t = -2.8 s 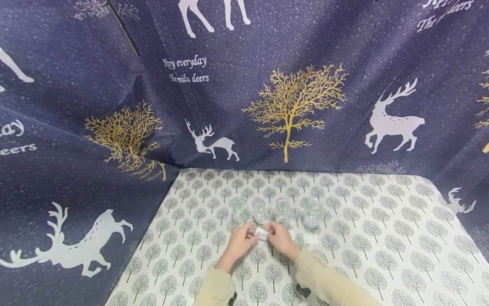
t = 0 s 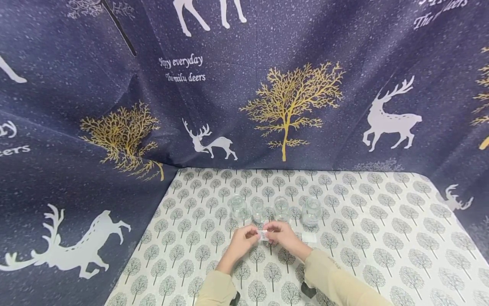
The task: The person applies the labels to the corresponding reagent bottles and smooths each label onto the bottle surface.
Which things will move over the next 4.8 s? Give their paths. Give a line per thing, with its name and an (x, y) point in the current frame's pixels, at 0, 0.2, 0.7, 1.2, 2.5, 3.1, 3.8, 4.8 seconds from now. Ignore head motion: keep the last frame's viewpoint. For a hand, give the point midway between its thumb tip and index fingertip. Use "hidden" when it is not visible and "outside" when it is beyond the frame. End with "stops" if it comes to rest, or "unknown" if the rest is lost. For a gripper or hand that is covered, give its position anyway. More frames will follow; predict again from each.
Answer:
small white printed label: (263, 235) (263, 235) (264, 238) (266, 241) (268, 242) (265, 240) (274, 232) (275, 239)
right hand: (263, 234) (263, 233) (263, 235) (263, 236) (263, 238) (264, 240) (275, 230) (273, 233)

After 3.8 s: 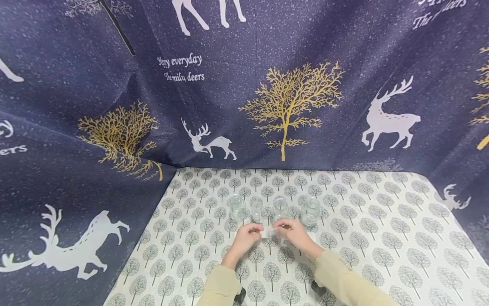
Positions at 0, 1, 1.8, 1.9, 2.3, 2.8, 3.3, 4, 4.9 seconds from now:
small white printed label: (273, 232) (274, 239) (269, 235) (267, 232) (261, 225) (258, 224) (258, 222) stops
left hand: (261, 235) (267, 230) (265, 237) (263, 235) (257, 228) (254, 224) (254, 222) (253, 219) (253, 216)
right hand: (274, 230) (272, 233) (270, 235) (270, 233) (264, 227) (261, 225) (262, 222) (262, 219) (258, 216)

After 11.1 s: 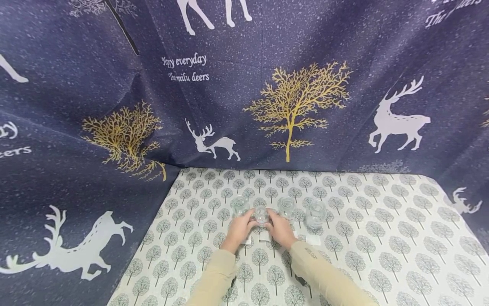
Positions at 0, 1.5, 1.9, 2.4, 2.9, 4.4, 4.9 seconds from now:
left hand: (257, 216) (243, 223) (238, 233) (240, 239) (240, 240) (241, 234) (240, 234)
right hand: (264, 217) (259, 223) (245, 235) (246, 241) (246, 242) (250, 238) (248, 232)

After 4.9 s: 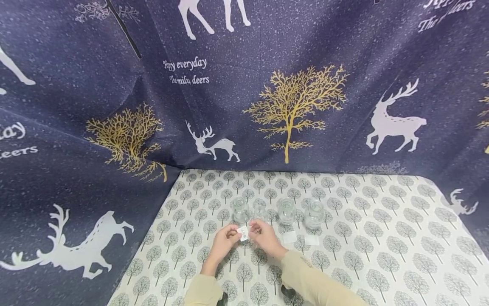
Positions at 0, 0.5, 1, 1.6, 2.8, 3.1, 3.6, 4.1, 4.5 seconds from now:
small white printed label: (243, 233) (244, 234) (246, 237) (248, 241) (250, 242) (248, 239) (252, 234) (256, 238) (256, 241)

